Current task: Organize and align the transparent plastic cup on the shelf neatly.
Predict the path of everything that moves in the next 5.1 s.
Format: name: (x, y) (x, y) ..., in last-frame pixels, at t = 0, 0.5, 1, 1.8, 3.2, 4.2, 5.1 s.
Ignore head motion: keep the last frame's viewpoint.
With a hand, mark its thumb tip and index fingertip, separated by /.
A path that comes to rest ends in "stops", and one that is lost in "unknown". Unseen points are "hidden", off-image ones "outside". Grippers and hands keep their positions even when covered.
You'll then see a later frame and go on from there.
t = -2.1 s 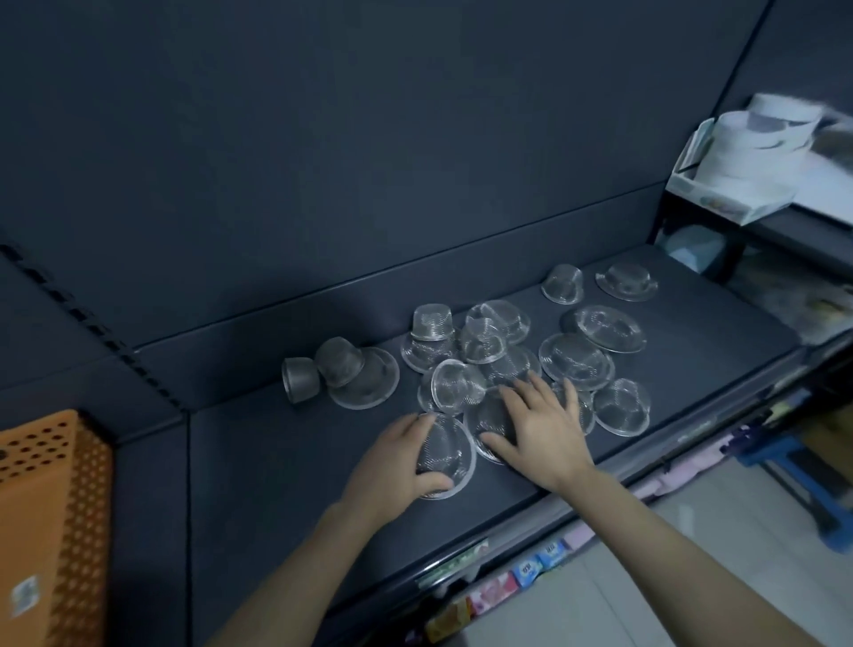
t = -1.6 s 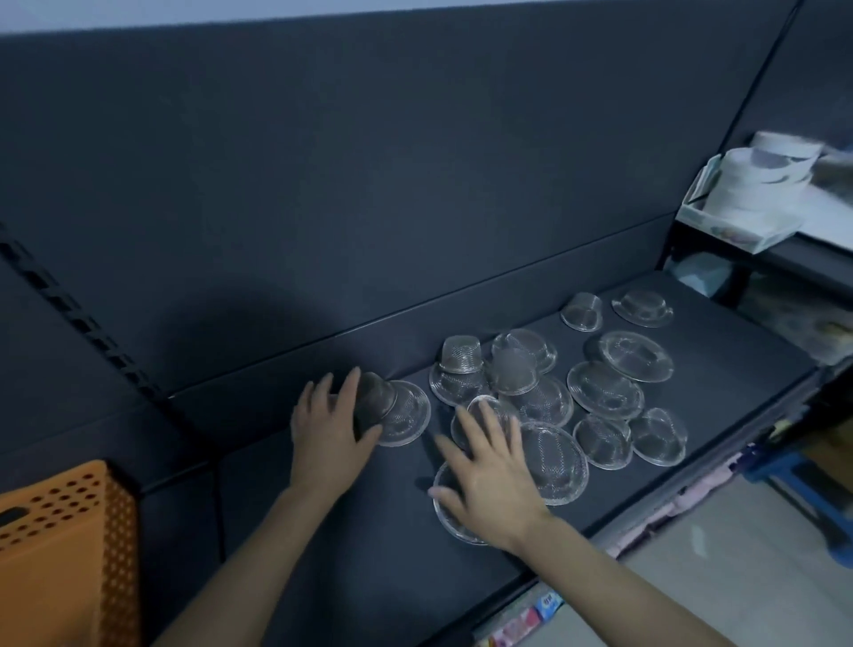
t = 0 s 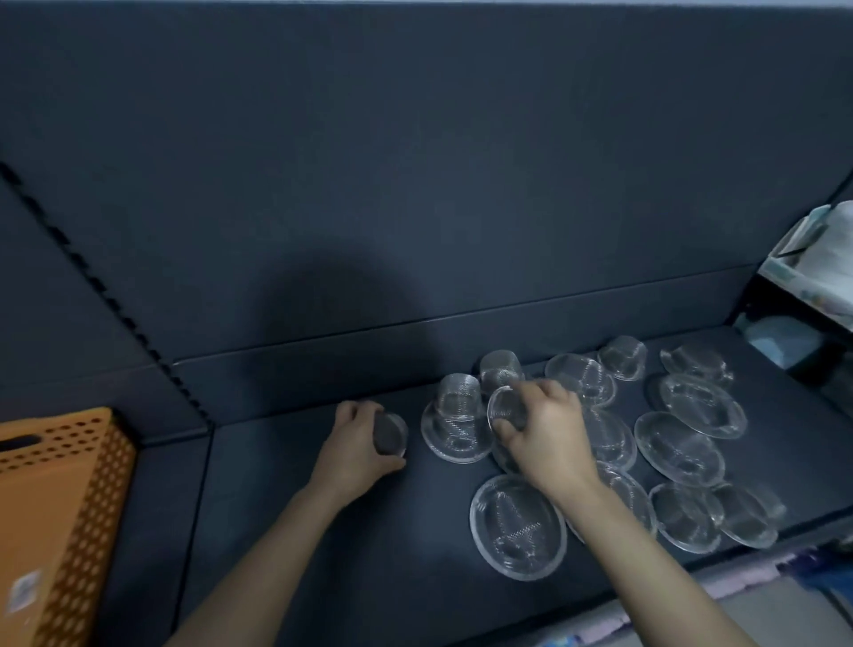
small clear plastic cup: (388, 434) (297, 435) (278, 439) stops
small clear plastic cup: (509, 410) (380, 428) (360, 425) stops
small clear plastic cup: (458, 399) (458, 399) (458, 399) (456, 394) (330, 457) (284, 502) (267, 510)
small clear plastic cup: (501, 370) (501, 370) (501, 370) (499, 369) (436, 407) (419, 408) (422, 409)
left hand: (406, 463)/(384, 411) (316, 446)/(288, 417) (290, 450)/(259, 414) (456, 396)/(430, 360) (345, 469)/(315, 435) (293, 524)/(265, 477) (463, 476)/(453, 426)
right hand: (500, 421)/(511, 377) (374, 440)/(379, 394) (358, 434)/(356, 386) (492, 379)/(510, 351) (436, 423)/(443, 380) (424, 423)/(440, 369) (550, 448)/(550, 414)

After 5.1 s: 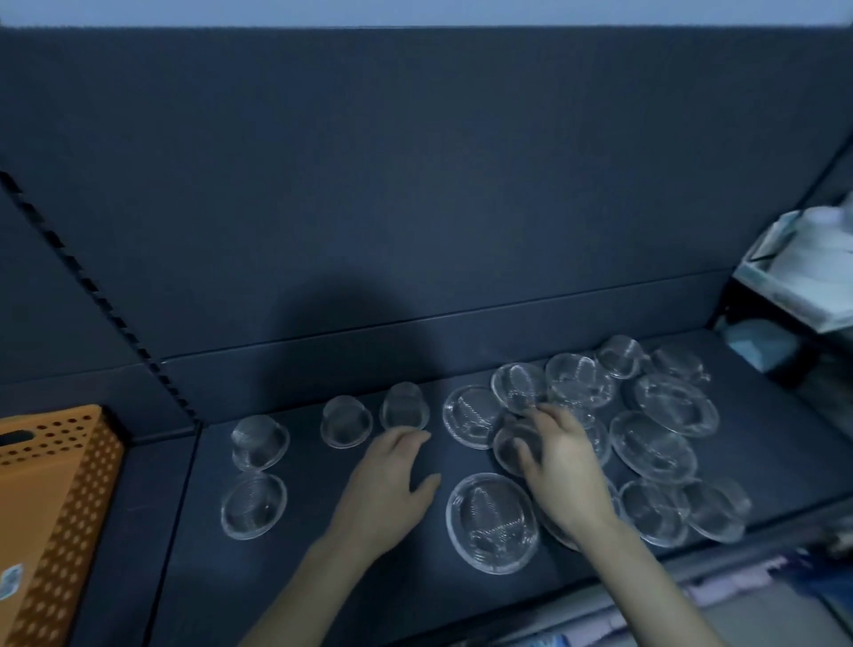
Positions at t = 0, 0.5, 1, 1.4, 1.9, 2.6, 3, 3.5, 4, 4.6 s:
small clear plastic cup: (516, 446) (533, 443) (497, 427) (384, 450) (343, 475) stops
small clear plastic cup: (560, 420) (575, 404) (572, 393) (463, 413) (415, 457) (421, 462) stops
small clear plastic cup: (654, 511) (654, 511) (654, 511) (654, 511) (654, 511) (654, 511) (654, 511) (654, 511) (669, 506) (521, 485)
small clear plastic cup: (717, 508) (717, 508) (717, 508) (717, 508) (717, 508) (717, 508) (717, 508) (717, 508) (717, 496) (607, 491)
left hand: (438, 470)/(430, 422) (540, 464)/(526, 402) (503, 443)/(491, 390) (388, 466)/(381, 423) (350, 488)/(340, 447) (371, 471)/(359, 416) (499, 470)/(487, 409) (658, 520)/(661, 451) (678, 521)/(679, 461) (535, 504)/(526, 437)
right hand: (524, 444)/(526, 412) (572, 418)/(578, 385) (561, 407)/(583, 382) (448, 439)/(462, 397) (409, 473)/(421, 433) (433, 468)/(446, 415) (601, 482)/(591, 448) (717, 516)/(708, 475) (707, 515)/(715, 467) (597, 497)/(620, 449)

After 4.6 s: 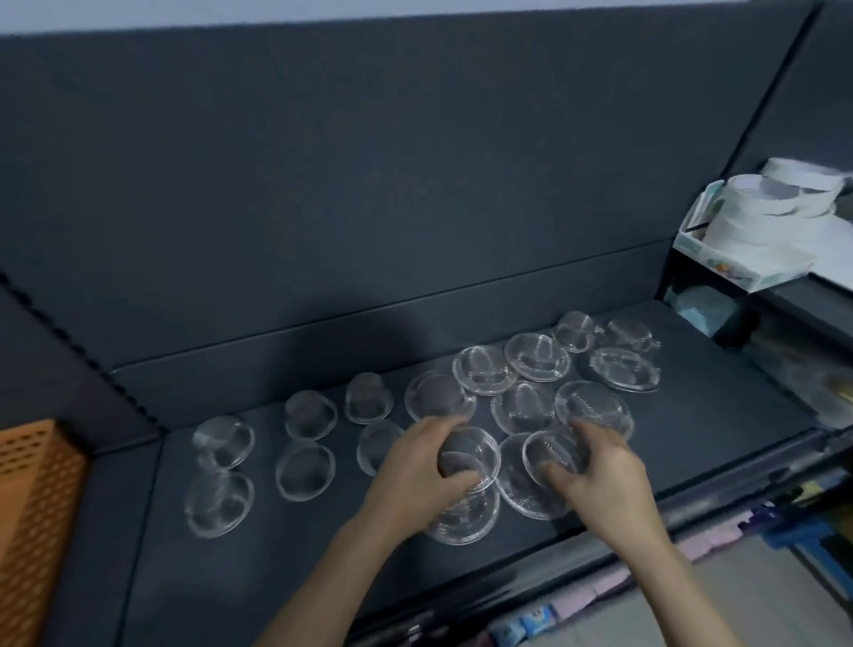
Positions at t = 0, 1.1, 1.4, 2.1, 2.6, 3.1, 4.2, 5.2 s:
small clear plastic cup: (469, 458) (218, 574) (211, 576) stops
small clear plastic cup: (553, 456) (313, 538) stops
small clear plastic cup: (576, 331) (576, 331) (576, 331) (576, 331) (576, 331) (576, 331) (592, 327) (454, 440)
wide clear plastic bowl: (461, 507) (461, 507) (461, 507) (461, 507) (463, 487) (472, 487) (479, 467) (479, 467)
wide clear plastic bowl: (532, 480) (532, 480) (532, 480) (532, 480) (571, 465) stops
left hand: (480, 474)/(472, 413) (217, 592)/(199, 534) (210, 575)/(191, 533) (452, 448)/(449, 414) (479, 420)/(438, 382) (476, 419)/(438, 384) (549, 411)/(528, 376) (425, 490)/(401, 457)
right hand: (542, 462)/(563, 416) (297, 555)/(312, 488) (318, 533)/(342, 465) (506, 442)/(507, 409) (533, 421)/(526, 397) (503, 388)/(486, 360) (597, 333)/(594, 306) (456, 456)/(445, 405)

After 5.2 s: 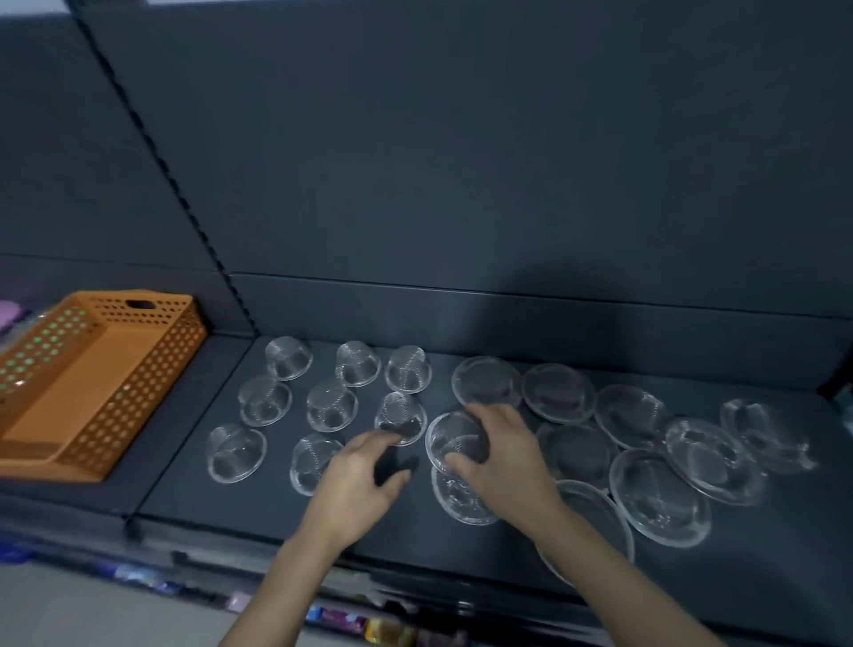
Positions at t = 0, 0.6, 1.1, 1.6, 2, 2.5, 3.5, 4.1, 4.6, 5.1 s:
small clear plastic cup: (457, 442) (398, 477) (385, 473) stops
wide clear plastic bowl: (558, 392) (558, 392) (558, 392) (558, 392) (558, 392) (577, 394) (590, 397) stops
wide clear plastic bowl: (632, 415) (632, 415) (632, 415) (632, 415) (632, 415) (673, 408) (689, 413) stops
wide clear plastic bowl: (660, 496) (660, 496) (660, 496) (660, 496) (660, 496) (660, 496) (668, 527) (681, 546) (696, 546) (688, 516)
wide clear plastic bowl: (713, 460) (713, 460) (713, 460) (713, 460) (713, 460) (713, 460) (823, 484) outside stops
left hand: (407, 473)/(401, 433) (340, 489)/(340, 454) (339, 487)/(335, 448) (473, 466)/(480, 417) (526, 434)/(528, 388) (597, 430)/(591, 386) (596, 482)/(595, 427) (597, 483)/(597, 426) (610, 477)/(609, 426) (571, 465)/(568, 421)
right hand: (445, 455)/(458, 404) (382, 486)/(391, 435) (394, 464)/(407, 427) (527, 462)/(551, 425) (589, 432)/(602, 407) (651, 436)/(649, 407) (670, 489)/(666, 479) (646, 524)/(652, 483) (676, 550)/(665, 497) (672, 516)/(663, 475)

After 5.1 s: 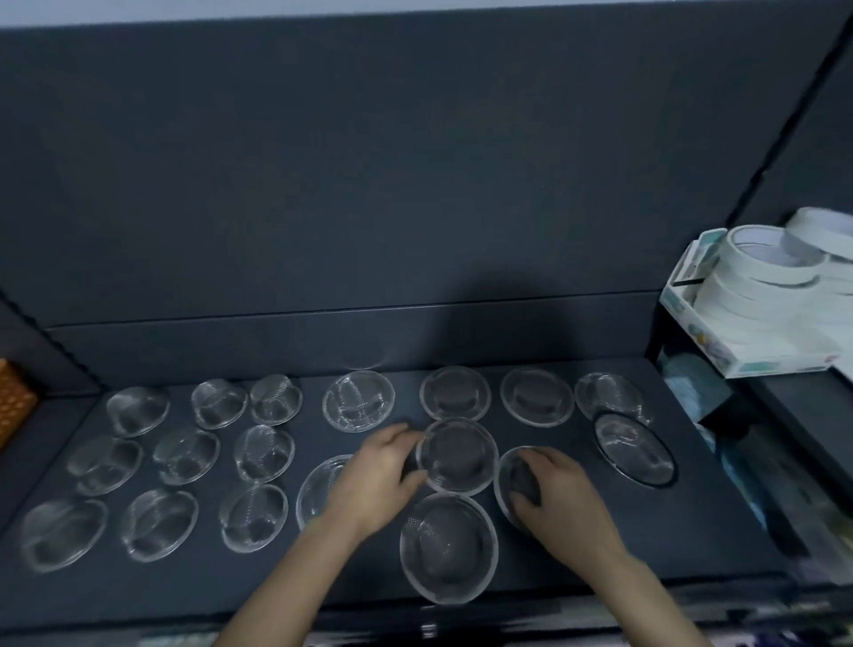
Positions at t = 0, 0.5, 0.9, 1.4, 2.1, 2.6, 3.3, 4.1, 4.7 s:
wide clear plastic bowl: (333, 495) (350, 488) (358, 460) stops
wide clear plastic bowl: (449, 547) (449, 547) (449, 547) (449, 548) (454, 542) (484, 512) (412, 538) (349, 542) (352, 545)
wide clear plastic bowl: (534, 491) (527, 489) (528, 490) (534, 467) (541, 445) stops
wide clear plastic bowl: (634, 448) (634, 448) (634, 448) (634, 448) (634, 448) (662, 450) (511, 540) (465, 541) (462, 534)
left hand: (427, 466)/(425, 423) (355, 499)/(362, 451) (369, 469)/(371, 426) (463, 540)/(465, 478) (456, 576)/(481, 491) (487, 538)/(498, 460) (422, 567)/(412, 480) (366, 556)/(354, 479) (372, 561)/(357, 474)
right hand: (519, 495)/(513, 457) (511, 494)/(512, 458) (515, 502)/(512, 449) (523, 479)/(518, 428) (527, 457)/(527, 416) (616, 472)/(601, 434) (526, 493)/(512, 482) (451, 541)/(464, 480) (440, 536)/(457, 479)

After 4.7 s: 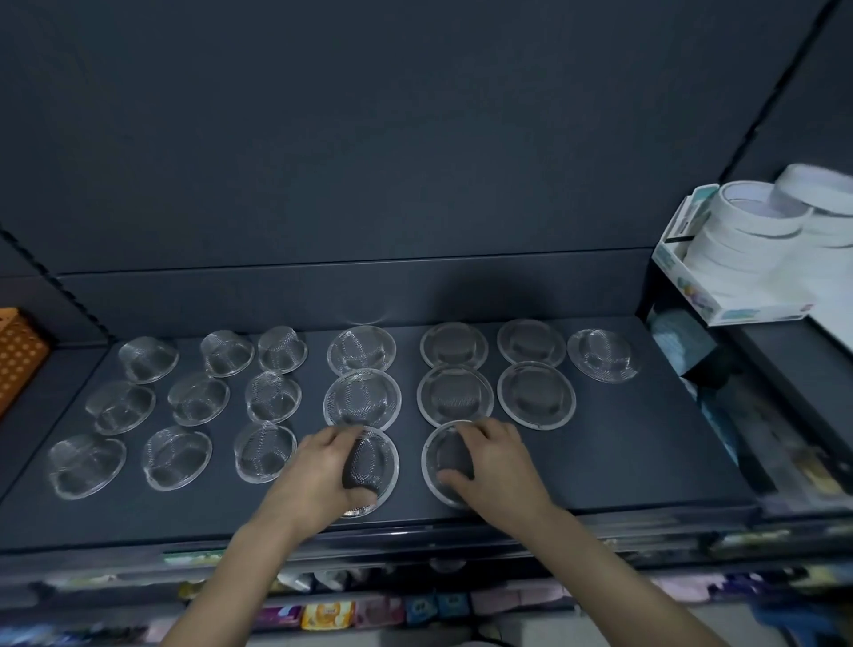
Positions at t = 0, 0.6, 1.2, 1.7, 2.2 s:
wide clear plastic bowl: (604, 355) (599, 352) (610, 345) (551, 458) (551, 467)
left hand: (376, 489)/(361, 415) (416, 428)/(402, 387) (421, 435)/(414, 405) (470, 441)/(464, 397) (479, 432)/(468, 386)
right hand: (439, 467)/(455, 419) (586, 364)/(590, 344) (601, 347)/(633, 325) (542, 476)/(550, 423) (507, 417)/(513, 377)

